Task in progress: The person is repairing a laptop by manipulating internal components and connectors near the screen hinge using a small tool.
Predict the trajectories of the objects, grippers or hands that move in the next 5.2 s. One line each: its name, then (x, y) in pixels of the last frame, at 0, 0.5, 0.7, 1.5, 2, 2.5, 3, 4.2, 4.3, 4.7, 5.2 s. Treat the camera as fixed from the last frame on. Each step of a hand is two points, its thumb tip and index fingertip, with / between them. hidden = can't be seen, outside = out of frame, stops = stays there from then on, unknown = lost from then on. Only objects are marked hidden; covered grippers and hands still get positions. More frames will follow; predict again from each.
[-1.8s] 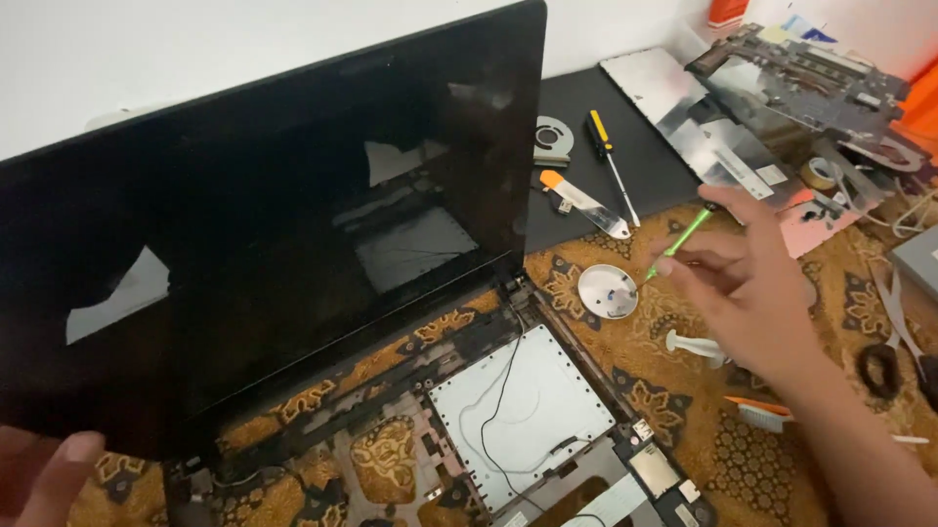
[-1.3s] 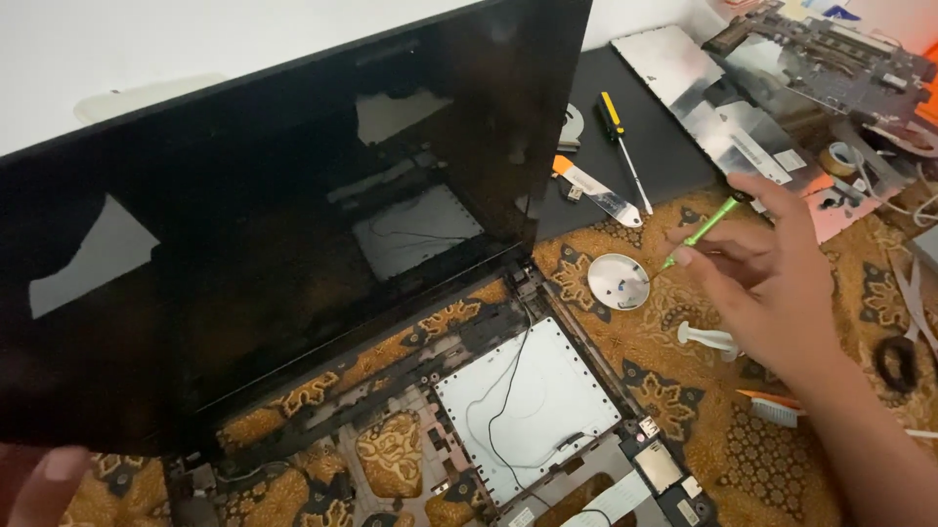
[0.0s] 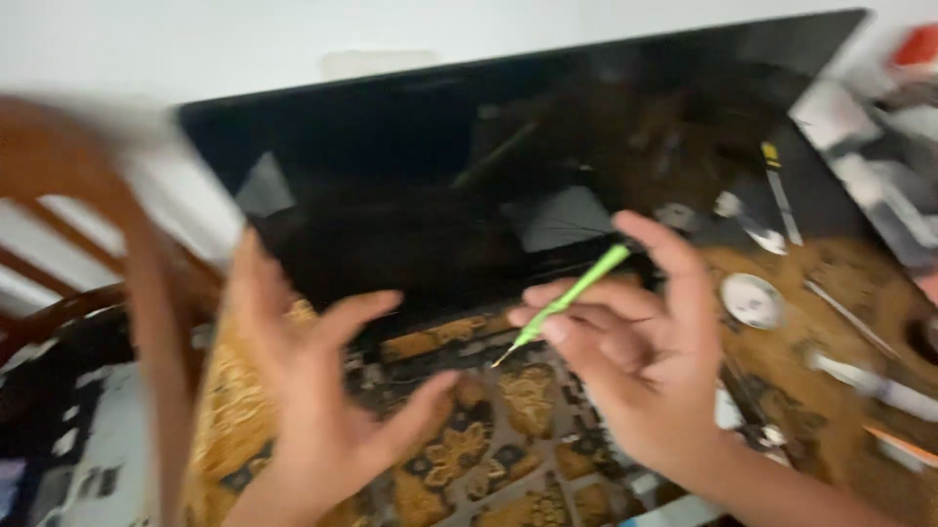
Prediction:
green precision screwdriver: (569, 299) (617, 309) (610, 315) (590, 326) (601, 331) (598, 333) (605, 331) (612, 388) (601, 384) (581, 377) (588, 366)
left hand: (452, 373)/(393, 297) (488, 415)/(480, 356) (478, 431)/(472, 356) (524, 413)/(513, 371) (528, 417)/(522, 383) (522, 409)/(519, 389) (526, 422)/(519, 387) (515, 407)/(511, 408) (513, 404)/(511, 412) (513, 403)/(504, 404) (350, 365)/(361, 342)
right hand: (562, 326)/(615, 224) (606, 335)/(657, 249) (602, 343)/(639, 258) (578, 355)/(621, 269) (595, 350)/(643, 255) (591, 351)/(637, 256) (597, 347)/(650, 258) (605, 408)/(610, 345) (583, 414)/(650, 317) (563, 417)/(621, 316) (564, 402)/(630, 309)

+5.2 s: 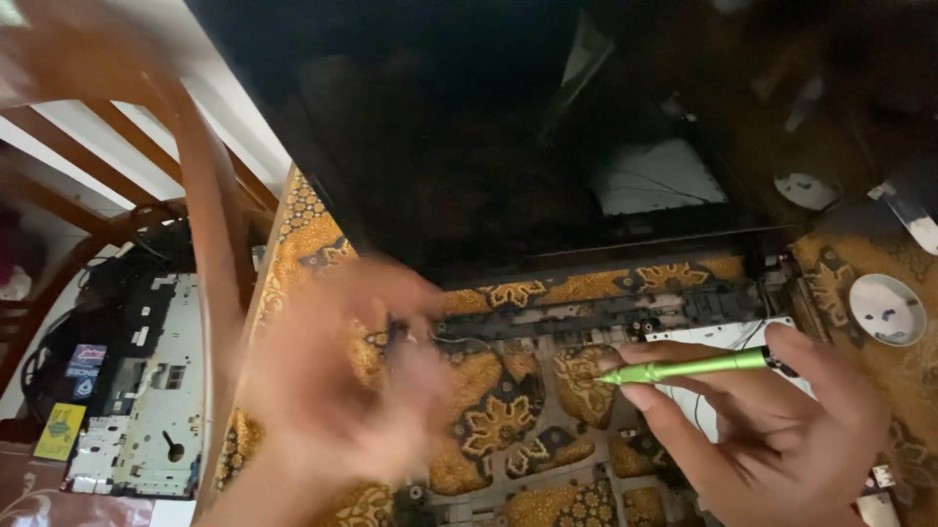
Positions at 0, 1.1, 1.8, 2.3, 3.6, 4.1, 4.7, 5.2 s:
green precision screwdriver: (686, 367) (426, 291) (419, 292) (411, 301) (434, 297) (422, 297) (403, 307) (409, 307)
black partly disassembled laptop: (579, 220) (587, 215) (588, 216) (591, 217) (594, 214) (596, 215) (601, 222) (596, 223)
left hand: (405, 332)/(420, 308) (340, 240)/(353, 172) stops
right hand: (643, 400)/(766, 311) (434, 320)/(428, 232) (427, 325)/(414, 244) (434, 330)/(402, 253) (425, 320)/(421, 266) (410, 324)/(393, 259) (420, 340)/(382, 267) (431, 334)/(394, 262)

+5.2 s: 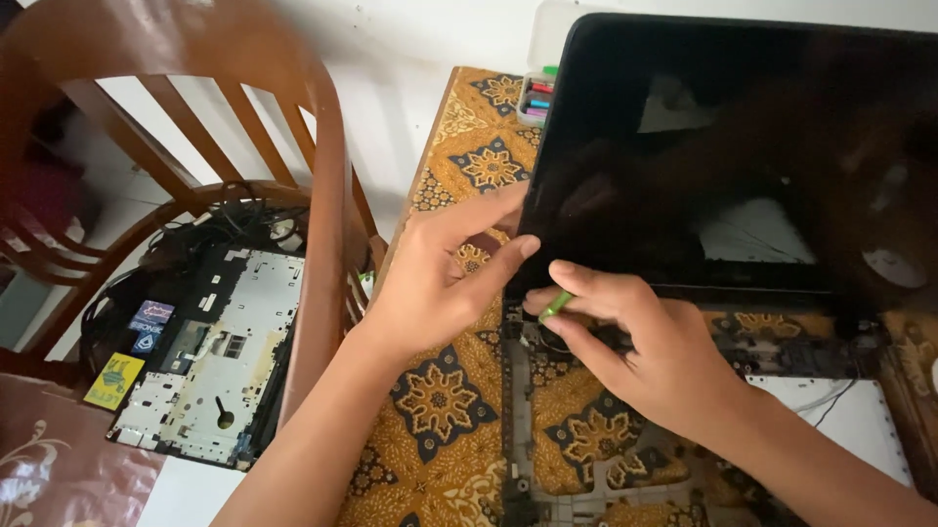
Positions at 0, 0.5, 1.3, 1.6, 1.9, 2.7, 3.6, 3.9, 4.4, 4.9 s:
right hand: (562, 334)/(561, 262) (557, 336)/(566, 267) (540, 322)/(569, 252) (561, 332)/(569, 257) (540, 325)/(568, 253) (555, 335)/(549, 251) (551, 343)/(551, 275) (539, 330)/(565, 261) (555, 333)/(563, 258) (542, 326)/(583, 256)

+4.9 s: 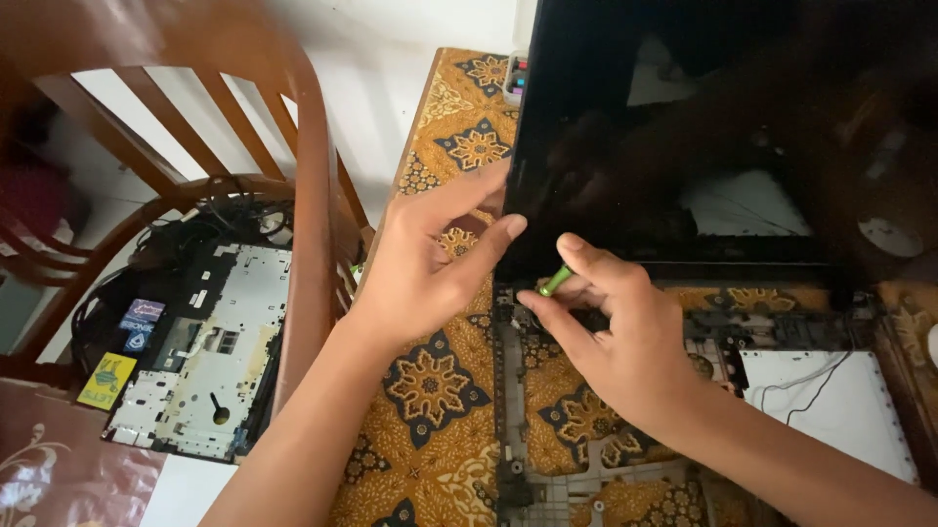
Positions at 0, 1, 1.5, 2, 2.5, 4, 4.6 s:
green precision screwdriver: (555, 281) (552, 286) (554, 280) (648, 295) (680, 339) (706, 345) outside
black partly disassembled laptop: (711, 239) (701, 231) (704, 233) (729, 243) (742, 245) (751, 244) (624, 230)
left hand: (518, 217)/(541, 157) (517, 214)/(540, 154) (515, 215)/(537, 159) (518, 221)/(528, 146) (524, 217)/(536, 163) (515, 260)/(525, 257) (458, 288)/(457, 289)
right hand: (533, 309)/(571, 235) (530, 308)/(544, 261) (528, 303)/(569, 237) (606, 306)/(667, 221) (705, 404)/(648, 336) (725, 409)/(674, 348) outside

